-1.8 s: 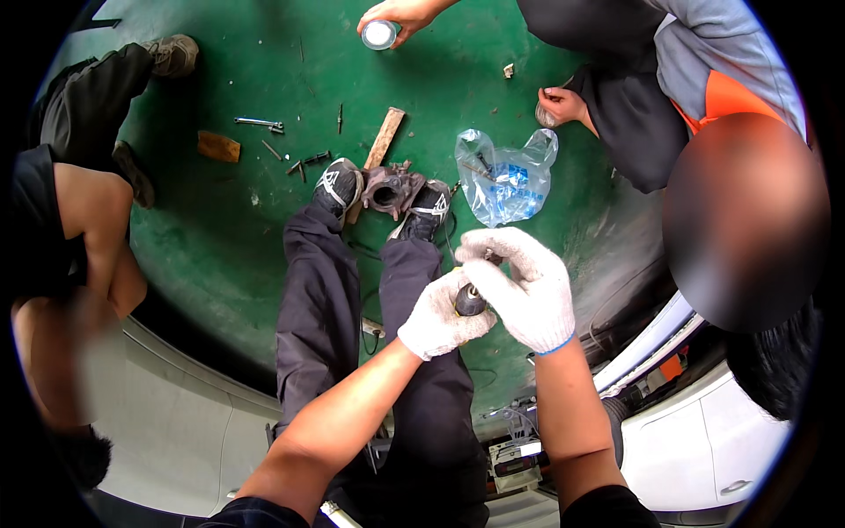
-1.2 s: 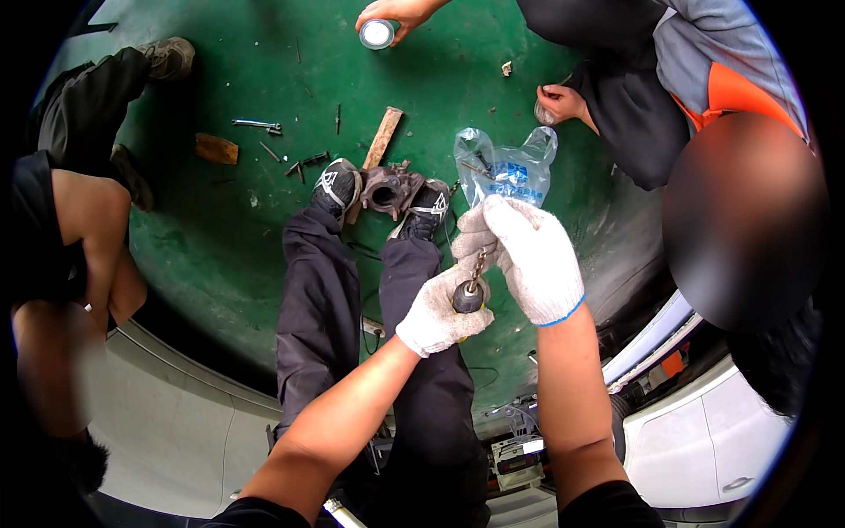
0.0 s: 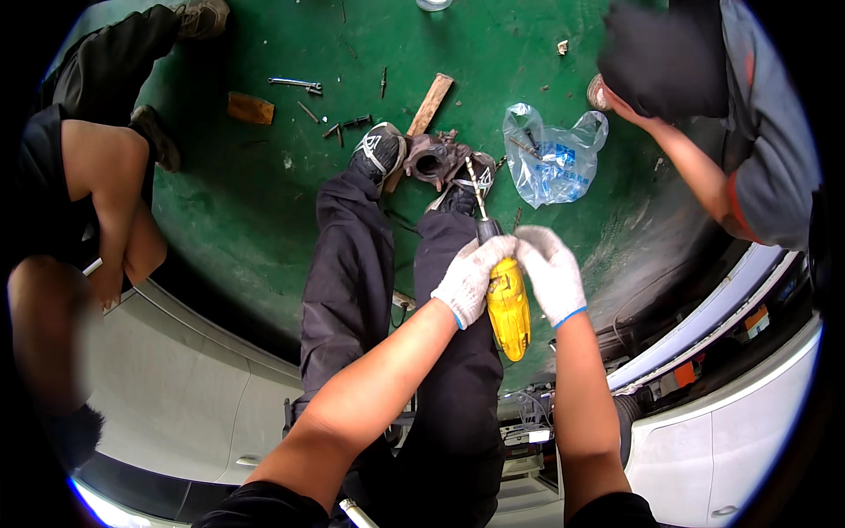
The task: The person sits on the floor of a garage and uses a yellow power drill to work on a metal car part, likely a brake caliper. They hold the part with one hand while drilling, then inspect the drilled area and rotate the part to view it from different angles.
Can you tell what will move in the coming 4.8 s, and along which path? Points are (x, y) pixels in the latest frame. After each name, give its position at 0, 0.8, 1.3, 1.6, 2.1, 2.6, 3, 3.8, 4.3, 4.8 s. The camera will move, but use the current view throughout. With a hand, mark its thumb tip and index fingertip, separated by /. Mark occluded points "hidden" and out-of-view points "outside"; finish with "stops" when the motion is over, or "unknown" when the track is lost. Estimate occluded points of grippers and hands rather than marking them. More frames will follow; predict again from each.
yellow power drill: (508, 301) (497, 274) (536, 193) (538, 159) (515, 156) (506, 164) (508, 171) (544, 264) (522, 224) (494, 198)
left hand: (508, 240)/(511, 247) (478, 207)/(487, 223) (508, 241)/(502, 234) (504, 243)/(501, 241) (499, 244)/(496, 239) (504, 247)/(501, 243) (460, 266)/(457, 259) (339, 340)/(344, 328) (279, 353)/(288, 338) outside
right hand: (520, 245)/(518, 234) (504, 309)/(503, 262) (518, 228)/(554, 197) (513, 189)/(564, 163) (507, 177)/(538, 159) (519, 199)/(527, 184) (506, 223)/(523, 200) (537, 308)/(546, 272) (529, 296)/(548, 237) (544, 244)/(524, 196)

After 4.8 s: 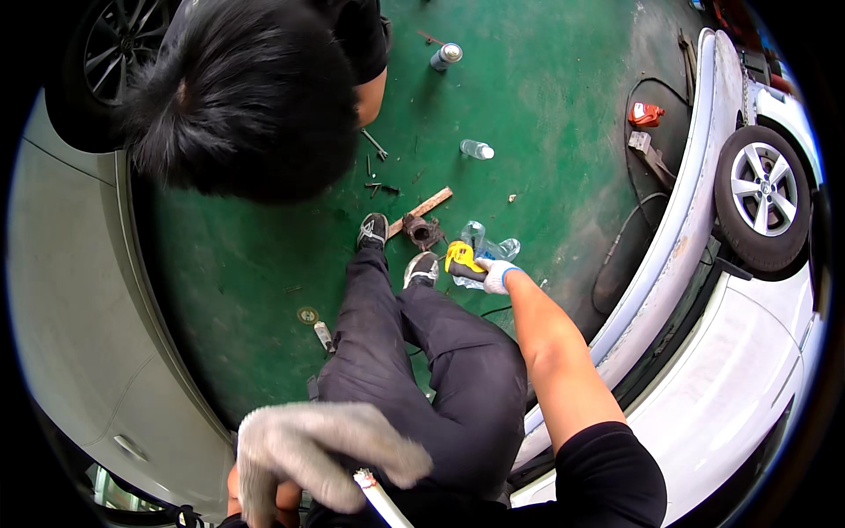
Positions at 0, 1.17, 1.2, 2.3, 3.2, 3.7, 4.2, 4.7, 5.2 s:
yellow power drill: (461, 259) (514, 239) (519, 237) (534, 196) (535, 197) (530, 206) (483, 283) (463, 282) (454, 277)
cigarette: (382, 499) (556, 372) (568, 374) (486, 480) stops
left hand: (236, 502)/(344, 500) (681, 453)/(719, 353) (680, 450)/(716, 354) (429, 226)/(393, 237) (425, 236)/(389, 222) (425, 262)/(393, 263) (460, 259)/(477, 261) (446, 257)/(453, 262) (440, 251)/(445, 257)
right hand: (485, 285)/(475, 263) (532, 261)/(522, 246) (534, 259)/(525, 243) (553, 216)/(551, 202) (554, 220)/(553, 205) (544, 228)/(545, 213) (512, 315)/(508, 286) (476, 309)/(481, 292) (466, 302)/(469, 288)

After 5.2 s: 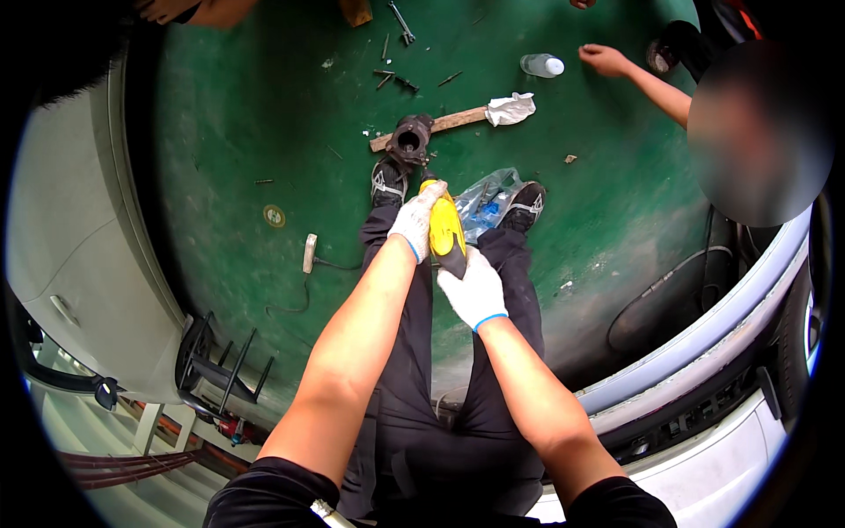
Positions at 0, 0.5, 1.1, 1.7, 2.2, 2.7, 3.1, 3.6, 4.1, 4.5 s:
left hand: (439, 183)/(446, 196) (441, 182)/(447, 195) (451, 178)/(449, 190) (434, 186)/(433, 198) (439, 175)/(426, 187) (413, 124)/(404, 126) (413, 125)/(404, 129) (409, 123)/(401, 132) stops
right hand: (446, 271)/(461, 252) (440, 270)/(456, 257) (452, 258)/(464, 248) (428, 274)/(444, 249) (436, 269)/(447, 254) (435, 268)/(447, 252) (440, 263)/(449, 249) (438, 258)/(449, 248) (433, 260)/(445, 252) (443, 254)/(461, 238)

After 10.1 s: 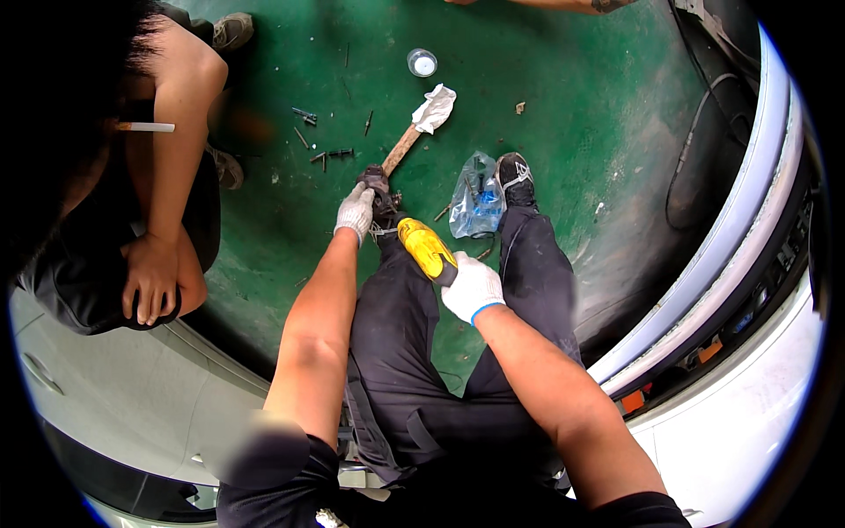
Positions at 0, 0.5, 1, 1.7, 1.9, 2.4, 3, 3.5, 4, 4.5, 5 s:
left hand: (368, 190)/(364, 184) (370, 189)/(366, 183) (371, 189)/(365, 184) (376, 185)/(369, 178) (378, 186)/(369, 178) (422, 221)/(431, 229) (429, 228)/(432, 229) (428, 226)/(433, 226) (420, 219)/(425, 219) (431, 218)/(435, 219) (405, 210)/(409, 213)

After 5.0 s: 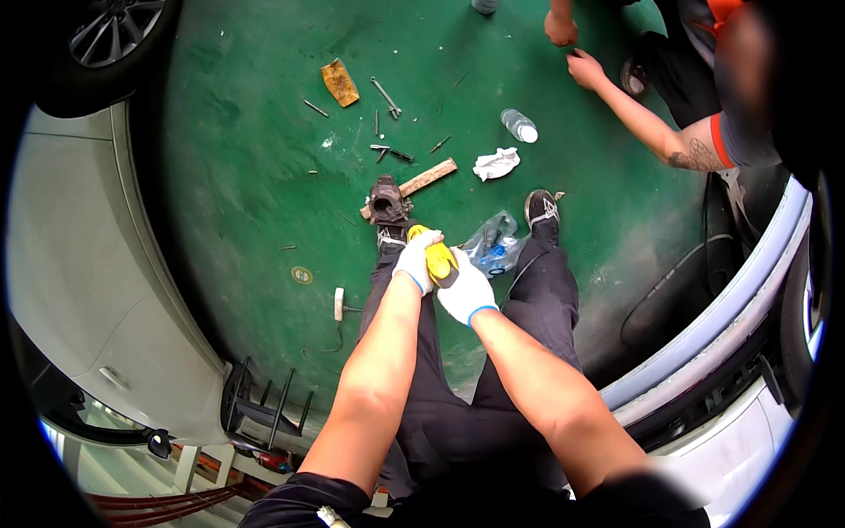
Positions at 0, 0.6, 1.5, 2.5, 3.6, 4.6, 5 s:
left hand: (436, 227)/(435, 231) (431, 225)/(433, 227) (403, 216)/(405, 224) (413, 230)/(424, 235) (415, 229)/(423, 234) (418, 234)/(430, 237) (418, 225)/(427, 229)
right hand: (441, 273)/(452, 245) (432, 277)/(446, 242) (432, 284)/(448, 251) stops

